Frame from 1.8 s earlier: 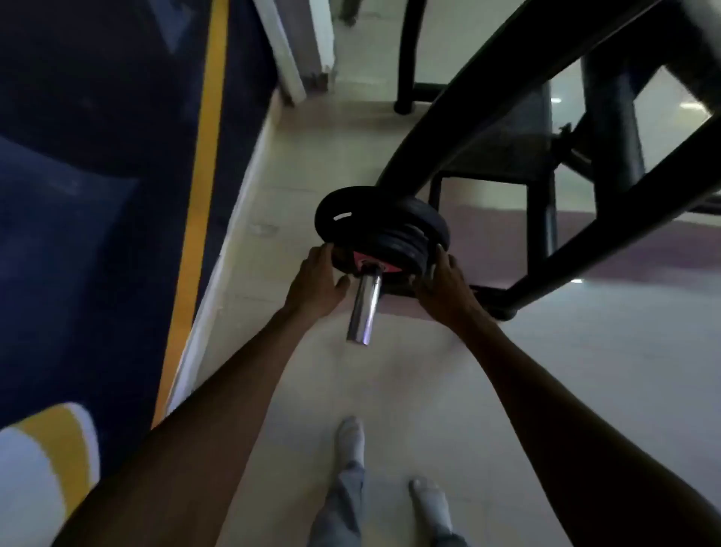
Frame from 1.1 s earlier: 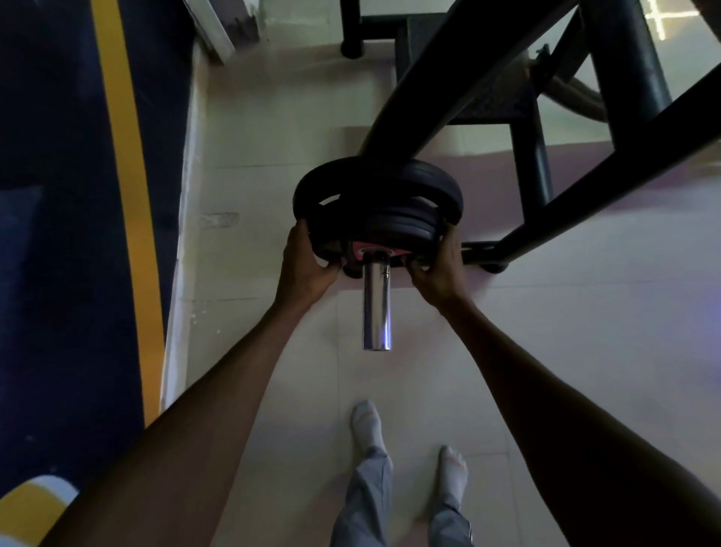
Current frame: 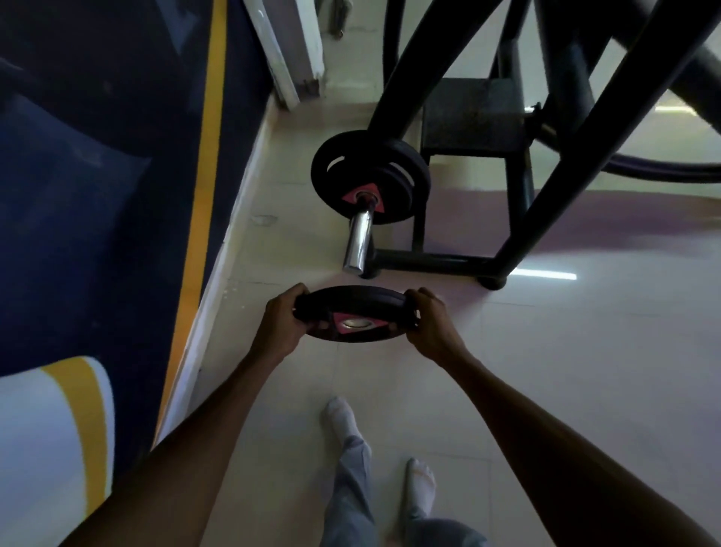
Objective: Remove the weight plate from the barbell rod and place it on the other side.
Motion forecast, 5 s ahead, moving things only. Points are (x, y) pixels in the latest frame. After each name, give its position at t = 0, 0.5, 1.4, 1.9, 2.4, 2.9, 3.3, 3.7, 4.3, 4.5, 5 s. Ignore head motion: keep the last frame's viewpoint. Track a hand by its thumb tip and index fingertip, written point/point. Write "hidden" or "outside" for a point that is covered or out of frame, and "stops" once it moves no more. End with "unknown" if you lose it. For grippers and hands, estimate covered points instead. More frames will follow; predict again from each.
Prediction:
small black weight plate with pink triangle: (356, 316) (489, 399) hidden hidden hidden outside outside hidden hidden hidden hidden
left hand: (325, 327)/(308, 314) (428, 398)/(400, 359) unknown
right hand: (397, 322)/(399, 308) (548, 405)/(569, 369) unknown

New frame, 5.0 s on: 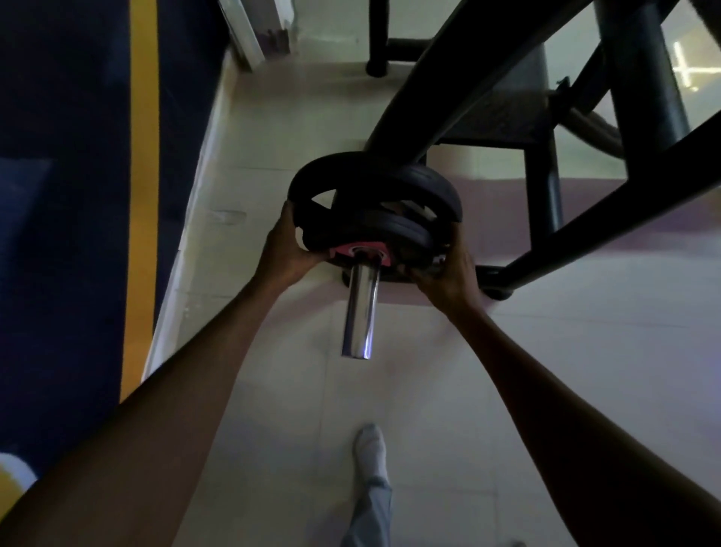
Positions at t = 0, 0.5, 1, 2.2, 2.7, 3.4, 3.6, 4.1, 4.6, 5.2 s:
small black weight plate with pink triangle: (366, 244) (361, 305) (361, 388) hidden hidden hidden hidden hidden hidden hidden
left hand: (338, 253)/(305, 210) (334, 325)/(313, 304) (344, 440)/(303, 411) unknown
right hand: (404, 266)/(431, 224) (401, 323)/(406, 296) (420, 421)/(419, 397) unknown

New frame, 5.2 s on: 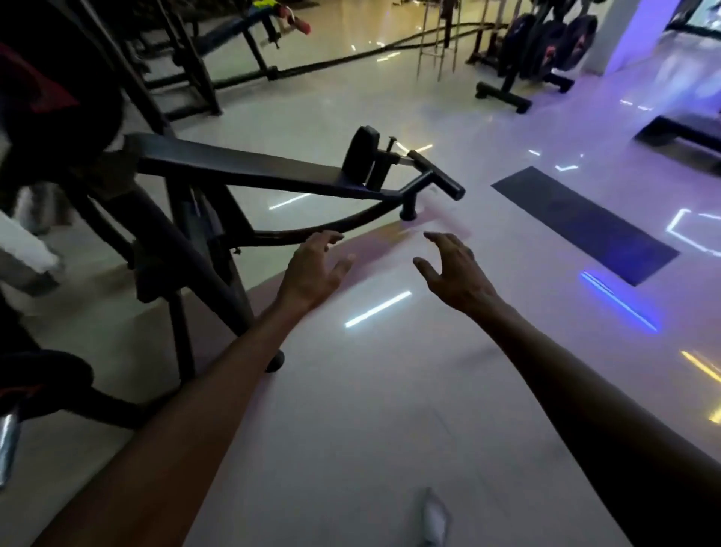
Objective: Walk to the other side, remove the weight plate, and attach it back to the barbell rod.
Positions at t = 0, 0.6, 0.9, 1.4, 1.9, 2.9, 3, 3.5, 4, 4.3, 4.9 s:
left hand: (352, 258)/(342, 241) (518, 163)/(504, 147) (541, 116)/(528, 104) (568, 56)/(556, 46) (555, 11)/(542, 7) outside outside outside outside outside outside
right hand: (417, 260)/(428, 233) (569, 180)/(586, 162) (586, 128)/(602, 113) (611, 56)/(622, 43) (584, 12)/(590, 2) outside outside outside outside outside outside

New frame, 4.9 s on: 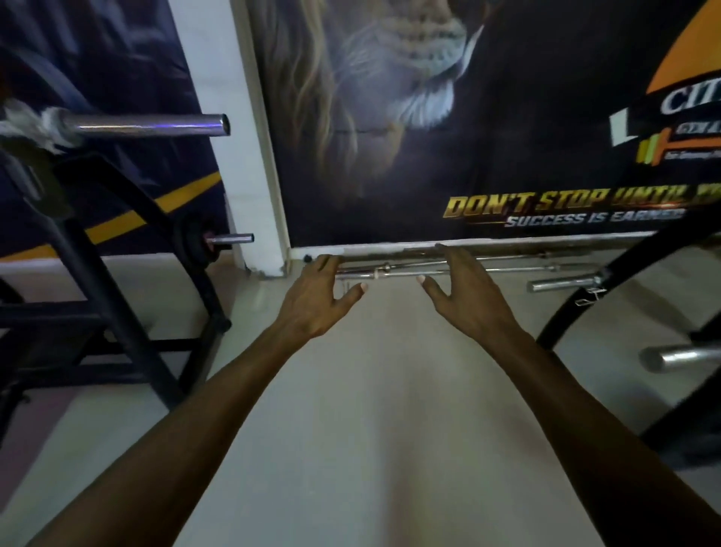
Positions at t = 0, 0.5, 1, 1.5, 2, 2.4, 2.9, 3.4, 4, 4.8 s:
small black weight plate with pink triangle: (205, 240) (205, 240) (205, 240) (205, 240) (205, 240) (205, 240) (210, 242) (238, 243) (266, 224) (260, 138)
left hand: (365, 283)/(347, 256) (324, 197)/(304, 188) (271, 182)/(253, 187) (225, 197)/(212, 200) (210, 226)/(200, 229) (214, 235)/(195, 241) (215, 239)/(195, 241) (240, 238)/(227, 242) (268, 215)/(256, 219) (279, 127)/(266, 119)
right hand: (421, 278)/(438, 244) (360, 183)/(363, 165) (287, 172)/(286, 161) (238, 180)/(233, 174) (218, 212)/(210, 209) (222, 228)/(209, 218) (222, 229)/(211, 223) (246, 231)/(239, 228) (273, 213)/(266, 210) (273, 119)/(253, 114)

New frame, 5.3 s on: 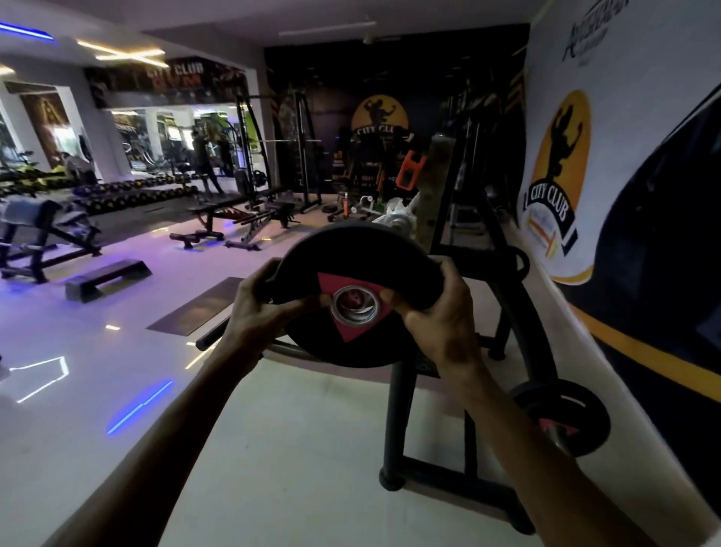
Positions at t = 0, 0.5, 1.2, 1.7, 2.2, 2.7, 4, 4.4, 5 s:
small black weight plate with pink triangle: (356, 299) (369, 272) (397, 230) (396, 228) stops
small black weight plate with pink triangle: (552, 422) (552, 422) (552, 422) (552, 422) (552, 422) (552, 422) (551, 433) (561, 476) outside
right hand: (381, 294)/(416, 262) (386, 263)/(418, 236) (411, 224)/(439, 202) (416, 237)/(443, 216) (476, 331)/(496, 313) (613, 421)/(625, 403) (580, 440)/(588, 422) (590, 479)/(598, 467) outside

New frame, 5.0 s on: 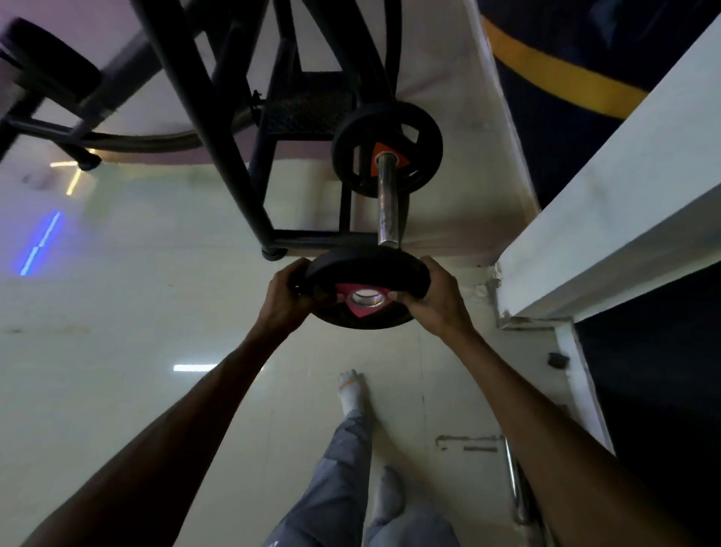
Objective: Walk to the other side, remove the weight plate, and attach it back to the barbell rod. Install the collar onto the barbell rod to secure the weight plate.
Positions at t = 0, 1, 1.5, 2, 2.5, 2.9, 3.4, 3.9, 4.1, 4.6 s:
small black weight plate with pink triangle: (367, 292) outside outside outside outside outside outside outside stops

